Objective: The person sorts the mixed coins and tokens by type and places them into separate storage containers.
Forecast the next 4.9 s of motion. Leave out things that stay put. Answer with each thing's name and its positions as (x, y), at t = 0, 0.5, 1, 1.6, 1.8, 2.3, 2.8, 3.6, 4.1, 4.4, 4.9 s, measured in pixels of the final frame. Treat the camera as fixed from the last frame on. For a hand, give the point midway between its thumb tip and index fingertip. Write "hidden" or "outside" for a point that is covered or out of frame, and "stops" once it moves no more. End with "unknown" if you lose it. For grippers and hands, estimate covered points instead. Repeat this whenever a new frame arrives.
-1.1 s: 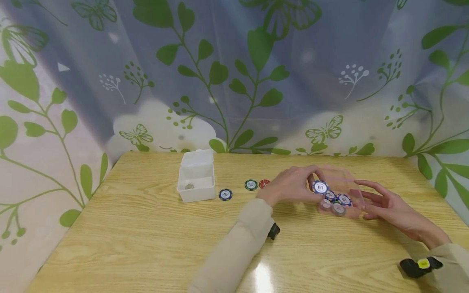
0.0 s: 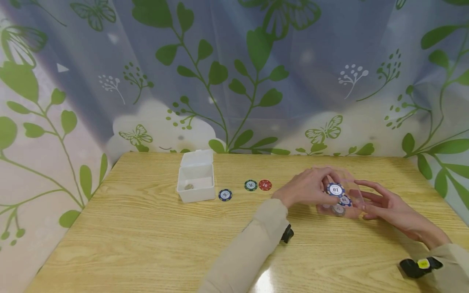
blue and white poker chip: (336, 190) (338, 191) (335, 196) (332, 201) stops
left hand: (333, 190) (336, 191) (334, 190) (329, 188) (325, 187) (314, 185) (298, 181) (271, 186) (266, 183) stops

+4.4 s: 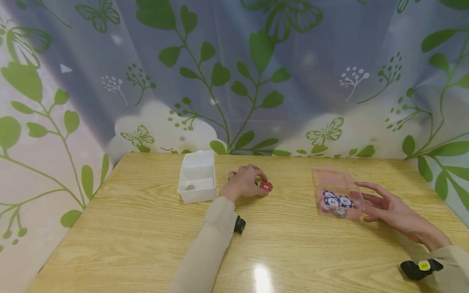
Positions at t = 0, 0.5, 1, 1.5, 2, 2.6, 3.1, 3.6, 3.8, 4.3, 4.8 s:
red poker chip: (266, 186) (267, 186) (268, 187) (269, 186) (276, 178) (286, 178) (299, 181) (311, 180) (318, 182) (334, 188) (337, 198)
left hand: (266, 185) (267, 185) (269, 187) (270, 185) (276, 179) (286, 178) (297, 181) (310, 181) (317, 182) (332, 187) (329, 184)

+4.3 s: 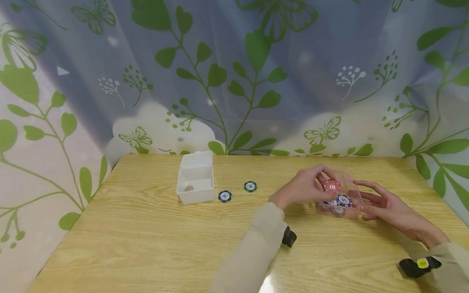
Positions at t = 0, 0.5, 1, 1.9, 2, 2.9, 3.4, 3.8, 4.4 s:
red poker chip: (332, 187) (335, 197) stops
white plastic box with hinged lid: (196, 180) (196, 180) (196, 180) (196, 180) (187, 180) (181, 180) stops
left hand: (330, 186) (327, 183) (302, 173) (254, 176) (249, 175) (252, 183) stops

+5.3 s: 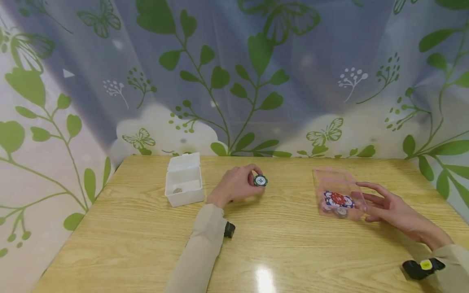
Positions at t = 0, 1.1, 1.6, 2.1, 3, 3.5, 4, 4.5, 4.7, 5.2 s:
green poker chip: (260, 181) (278, 180) (293, 181) (301, 183) (318, 186) (329, 189) (332, 195) (336, 202) stops
left hand: (261, 180) (279, 181) (292, 182) (300, 184) (317, 187) (327, 190) (333, 191) (328, 190) (326, 189) (319, 188)

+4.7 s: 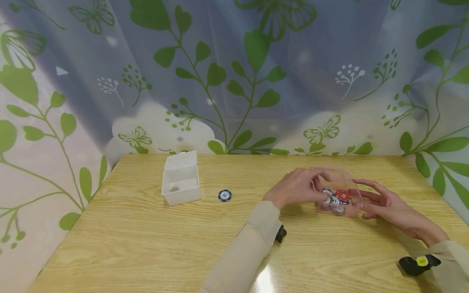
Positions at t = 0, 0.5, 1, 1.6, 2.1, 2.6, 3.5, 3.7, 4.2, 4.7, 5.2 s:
left hand: (323, 187) (316, 186) (302, 183) (280, 183) (259, 182) (240, 183) (228, 194) stops

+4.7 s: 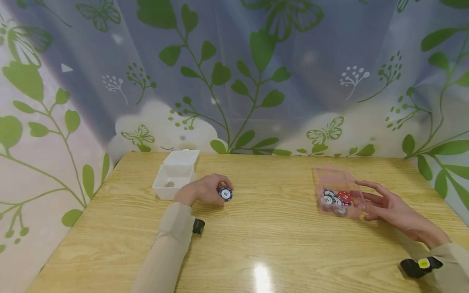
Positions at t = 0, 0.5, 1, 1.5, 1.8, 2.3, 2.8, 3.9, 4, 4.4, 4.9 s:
dark blue poker chip: (226, 194) (226, 194) (236, 183) (245, 183) (252, 183) (270, 184) (281, 184) (304, 188) (306, 188) (317, 189) (329, 190)
left hand: (228, 195) (228, 194) (240, 184) (248, 182) (255, 183) (271, 184) (282, 184) (301, 190) (303, 189) (314, 190) (325, 191)

